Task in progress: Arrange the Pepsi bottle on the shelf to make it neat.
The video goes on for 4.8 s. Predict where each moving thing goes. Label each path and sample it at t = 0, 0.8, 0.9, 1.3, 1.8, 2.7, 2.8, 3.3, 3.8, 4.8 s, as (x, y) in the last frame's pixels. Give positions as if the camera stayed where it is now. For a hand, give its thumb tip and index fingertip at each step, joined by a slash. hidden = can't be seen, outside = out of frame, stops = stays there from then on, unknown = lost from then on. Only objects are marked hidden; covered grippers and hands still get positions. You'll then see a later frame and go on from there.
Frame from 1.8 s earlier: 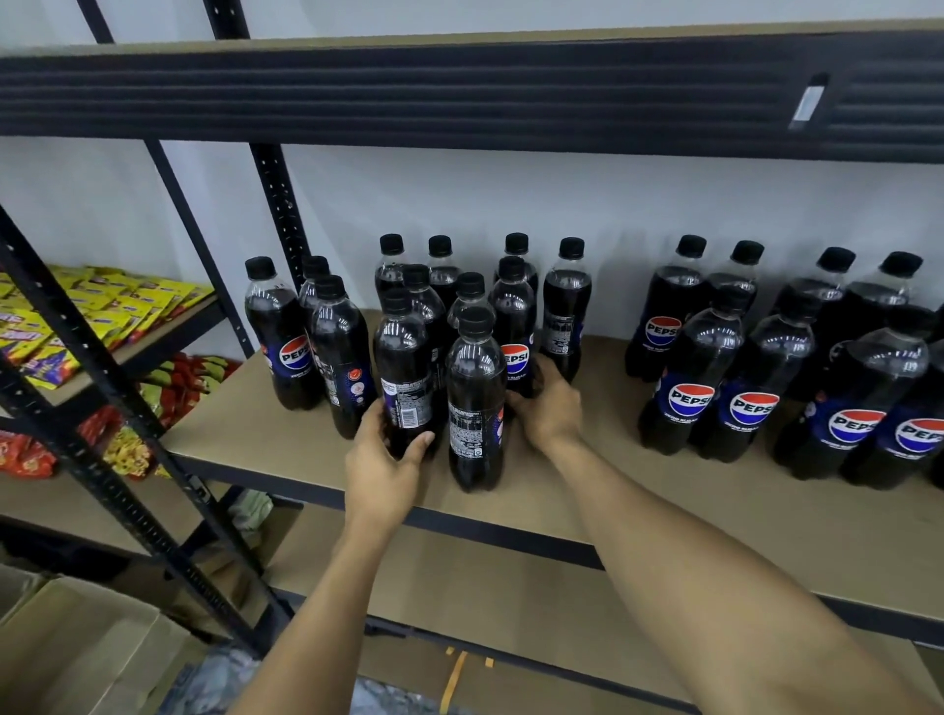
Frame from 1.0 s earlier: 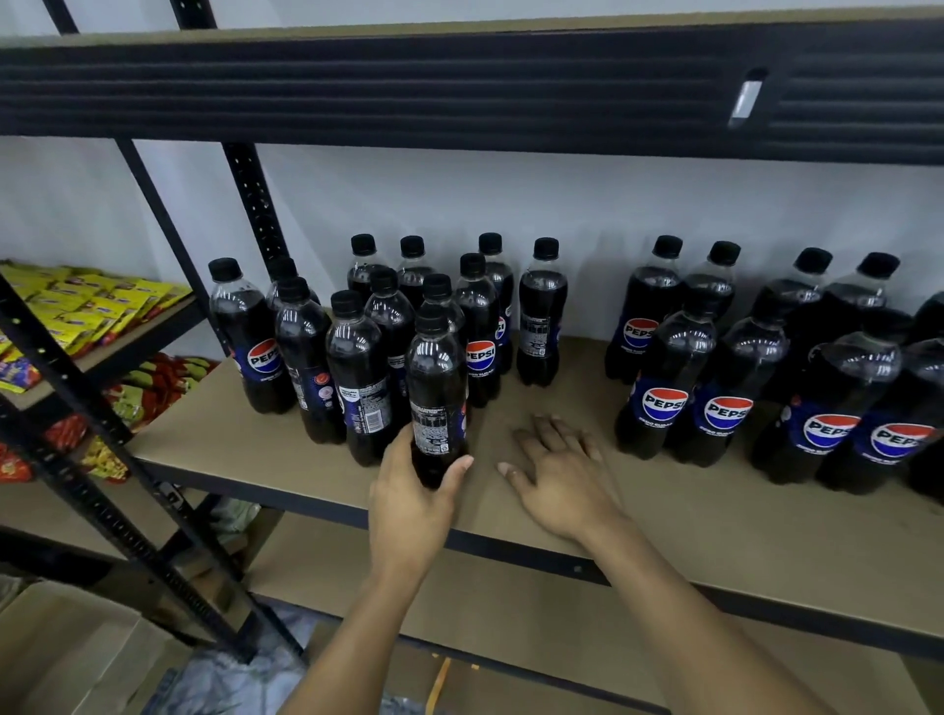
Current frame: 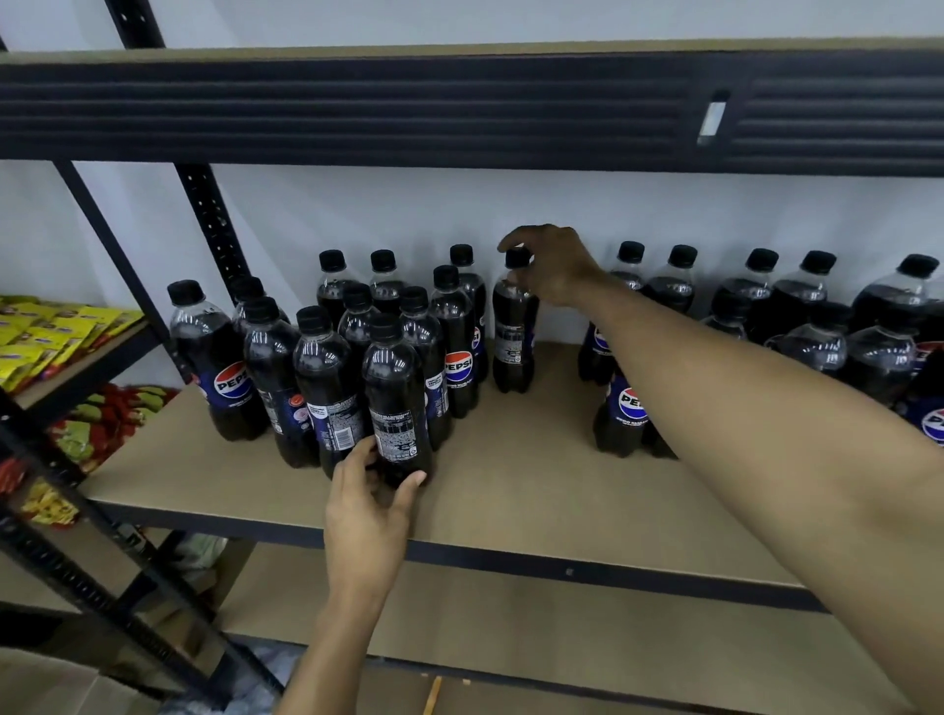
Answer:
Pepsi bottle: (395, 401) (401, 421) stops
Pepsi bottle: (515, 321) (568, 332) (568, 331) (564, 324) (552, 309) stops
Pepsi bottle: (469, 298) (469, 298) (469, 298) (476, 308) (488, 299) (501, 302) stops
left hand: (421, 474)/(377, 439) (471, 276)/(471, 251) (478, 267)/(475, 236) (476, 266)/(470, 260) (489, 261)/(511, 252) (486, 257)/(513, 250) (504, 267)/(512, 244) (517, 269)/(507, 242) (515, 274)/(494, 251) (511, 270)/(511, 244)
right hand: (516, 278)/(502, 251) (575, 285)/(567, 258) (579, 283)/(565, 258) (571, 283)/(559, 256) (550, 267)/(551, 248) (548, 270)/(559, 257) (543, 270)/(554, 252) (547, 277)/(551, 254) (549, 275)/(568, 254) (551, 271)/(562, 250)

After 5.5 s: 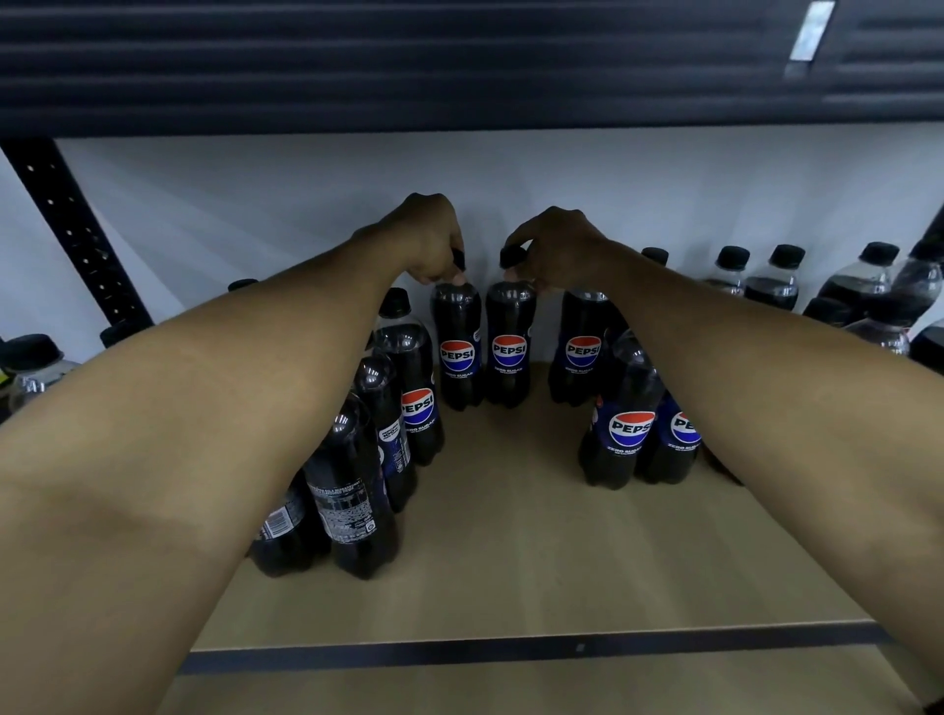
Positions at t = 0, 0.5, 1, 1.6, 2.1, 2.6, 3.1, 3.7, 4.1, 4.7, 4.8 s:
Pepsi bottle: (509, 330) (504, 329) (502, 327) (515, 308) stops
Pepsi bottle: (457, 333) (456, 331) (454, 330) (458, 309) stops
Pepsi bottle: (410, 382) (410, 382) (410, 382) (410, 382) (410, 382) (407, 378) (474, 409) (517, 410) (538, 406) (530, 411) (532, 412)
Pepsi bottle: (385, 429) (385, 429) (385, 429) (385, 429) (385, 429) (385, 429) (380, 413) (445, 420) (461, 416) (437, 416) (437, 414)
left hand: (463, 287)/(457, 262) (463, 283)/(456, 259) (458, 289)/(453, 265) (416, 316)/(412, 283) (371, 368)/(346, 326) (357, 375)/(339, 354) (377, 339)/(347, 319) (454, 342)/(444, 322) (451, 357)/(442, 292) (459, 486)/(405, 409) (458, 493)/(409, 422)
right hand: (508, 278)/(509, 253) (506, 277)/(504, 253) (500, 282)/(500, 254) (465, 410)/(473, 361) (467, 506)/(475, 465) (405, 420)/(428, 360) (473, 448)/(498, 389) (506, 476)/(530, 424) (522, 472)/(552, 418) (521, 488)/(551, 427) (521, 488)/(549, 433)

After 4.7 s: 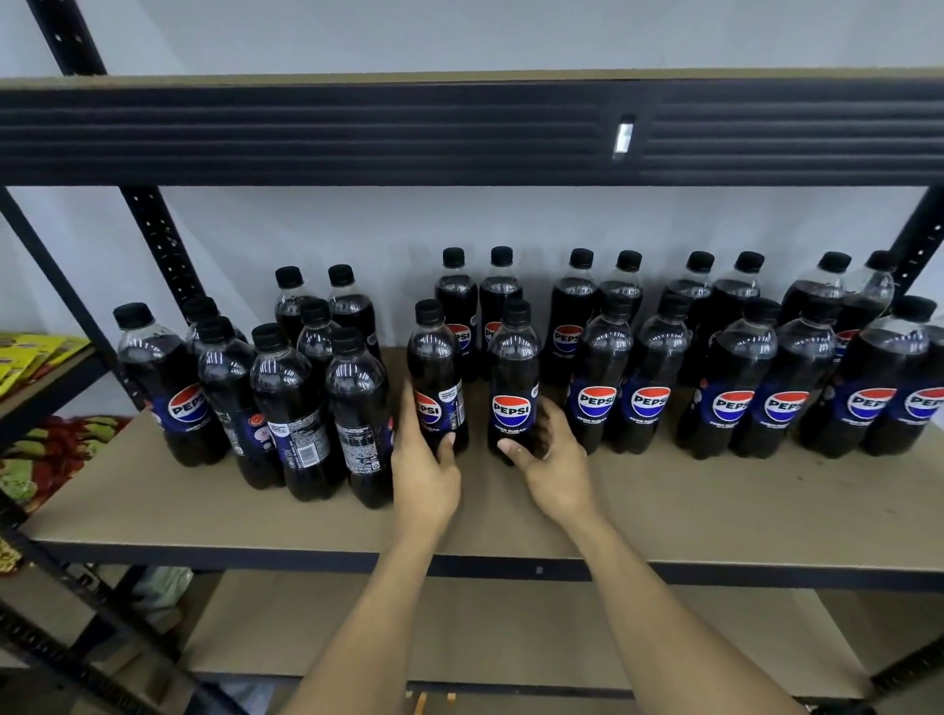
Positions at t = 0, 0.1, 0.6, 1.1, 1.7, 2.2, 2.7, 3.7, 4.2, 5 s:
Pepsi bottle: (361, 419) (361, 419) (361, 419) (361, 419) (361, 419) (361, 419) (361, 419) (361, 419) (361, 419) (315, 422)
Pepsi bottle: (292, 413) (292, 413) (292, 413) (292, 413) (292, 413) (292, 413) (292, 413) (292, 413) (291, 412) (214, 447)
Pepsi bottle: (437, 383) (438, 383) (442, 380) (446, 373) (451, 373) (455, 372) (456, 372) (445, 366) stops
left hand: (450, 439)/(409, 373) (450, 445)/(413, 385) (457, 436)/(424, 395) (462, 431)/(431, 392) (461, 434)/(434, 397) (465, 437)/(436, 398) (464, 436)/(437, 400) (433, 528)/(427, 500) (320, 469)/(269, 434) (238, 506)/(199, 457)
right hand: (502, 445)/(531, 398) (502, 445)/(530, 403) (506, 441)/(531, 401) (501, 430)/(526, 393) (499, 435)/(528, 399) (501, 435)/(531, 400) (501, 437)/(531, 402) (487, 503)/(501, 471) (377, 496)/(407, 438) (332, 484)/(367, 425)

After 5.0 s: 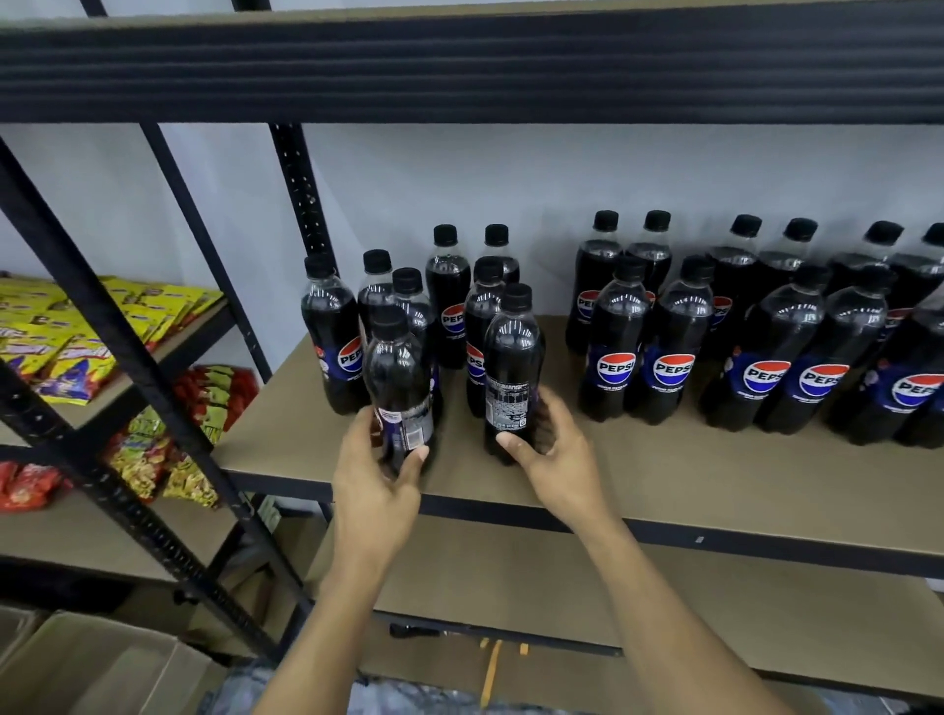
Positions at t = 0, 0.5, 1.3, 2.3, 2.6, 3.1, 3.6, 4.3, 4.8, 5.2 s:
Pepsi bottle: (512, 376) (400, 390) (342, 369) stops
Pepsi bottle: (400, 395) (287, 374) stops
Pepsi bottle: (416, 317) (416, 317) (416, 317) (426, 350) (453, 359) (630, 393) (702, 387) stops
Pepsi bottle: (482, 336) (482, 336) (482, 336) (615, 394) (716, 394) (766, 391) (771, 392) stops
Pepsi bottle: (500, 257) (500, 257) (500, 257) (500, 257) (500, 257) (500, 257) (500, 257) (500, 257) (494, 293) (512, 289)
left hand: (418, 452)/(384, 404) (314, 426)/(277, 385) (335, 436)/(267, 384) (457, 403)/(406, 385) (477, 418)/(435, 389) (638, 471)/(607, 424) (658, 472)/(638, 428) (488, 447)/(476, 414) (473, 438)/(469, 401) (467, 417)/(446, 376)
right hand: (498, 439)/(528, 385) (391, 457)/(420, 395) (468, 397)/(486, 380) (585, 461)/(635, 401) (674, 457)/(737, 404) (721, 459)/(782, 410) (729, 461)/(787, 431) (515, 442)/(530, 405) (480, 355)/(509, 324) (497, 346)/(521, 320)

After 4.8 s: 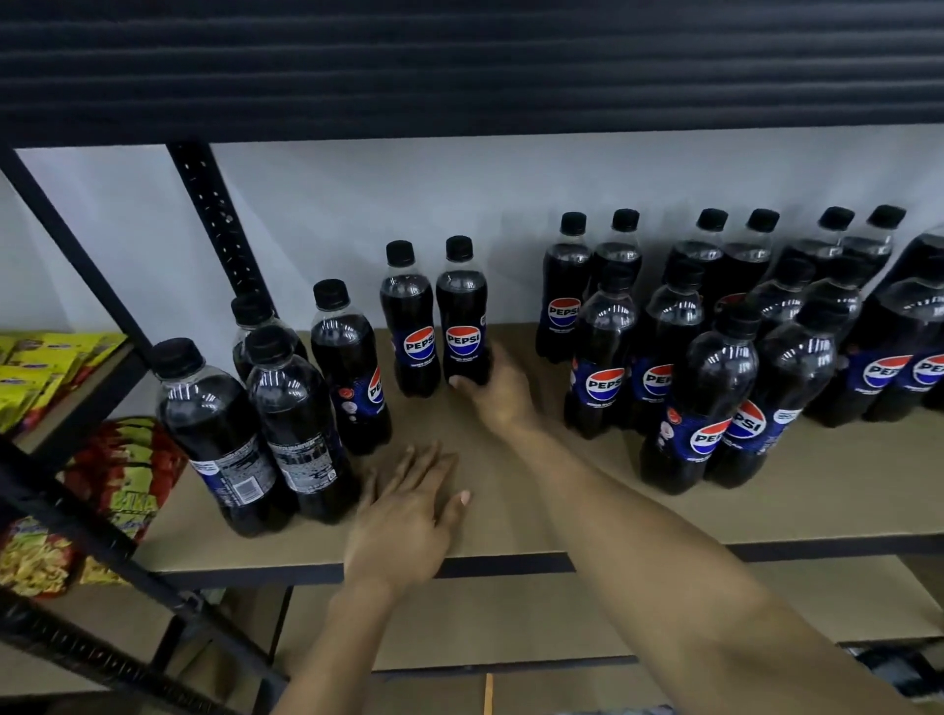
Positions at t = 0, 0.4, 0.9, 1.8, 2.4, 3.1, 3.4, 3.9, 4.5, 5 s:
Pepsi bottle: (410, 320) (410, 320) (414, 316) (438, 302) (442, 297) (445, 295) (446, 296) (461, 284) stops
Pepsi bottle: (463, 314) (481, 305) (491, 294) (483, 298) (489, 294) (491, 293) (491, 294) (499, 285) stops
left hand: (462, 486)/(449, 439) (450, 457)/(418, 413) (446, 393)/(396, 365) (453, 362)/(429, 342) (454, 356)/(439, 344) (452, 355)/(439, 342) (453, 353)/(441, 340) (465, 416)/(449, 394) (500, 495)/(490, 458) (690, 492)/(646, 430)
right hand: (453, 382)/(479, 343) (469, 368)/(490, 336) (477, 356)/(502, 321) (477, 358)/(491, 328) (487, 356)/(500, 323) (489, 355)/(501, 321) (491, 356)/(501, 320) (481, 409)/(493, 385) (723, 476)/(731, 463) (720, 454)/(765, 414)

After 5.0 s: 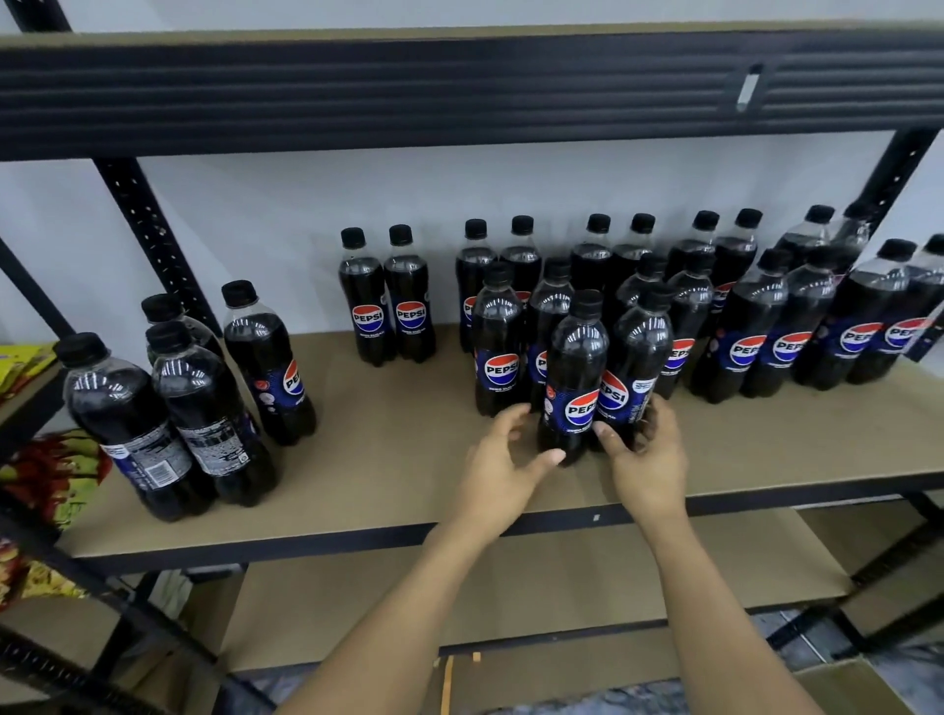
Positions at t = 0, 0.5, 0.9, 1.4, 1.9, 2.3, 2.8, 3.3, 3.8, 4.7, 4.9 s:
Pepsi bottle: (574, 377) (548, 385) (396, 389) (358, 377) (356, 376) (361, 361) (368, 354) (362, 358) stops
Pepsi bottle: (633, 369) (614, 376) (548, 384) (456, 380) (421, 351) (423, 349) (421, 348) (415, 350) stops
left hand: (562, 456)/(531, 407) (559, 453)/(530, 409) (422, 459)/(399, 425) (380, 439)/(350, 403) (378, 440)/(337, 406) (377, 423)/(347, 393) (379, 415)/(355, 385) (376, 418)/(345, 390) (375, 418)/(345, 389) (342, 510)/(346, 474) (293, 518)/(295, 498)
right hand: (598, 426)/(633, 388) (583, 435)/(615, 392) (521, 452)/(564, 398) (445, 449)/(475, 401) (421, 413)/(444, 368) (425, 410)/(448, 370) (430, 412)/(448, 370) (423, 412)/(440, 371) (422, 412)/(442, 371) (397, 479)/(420, 449) (392, 479)/(407, 451)

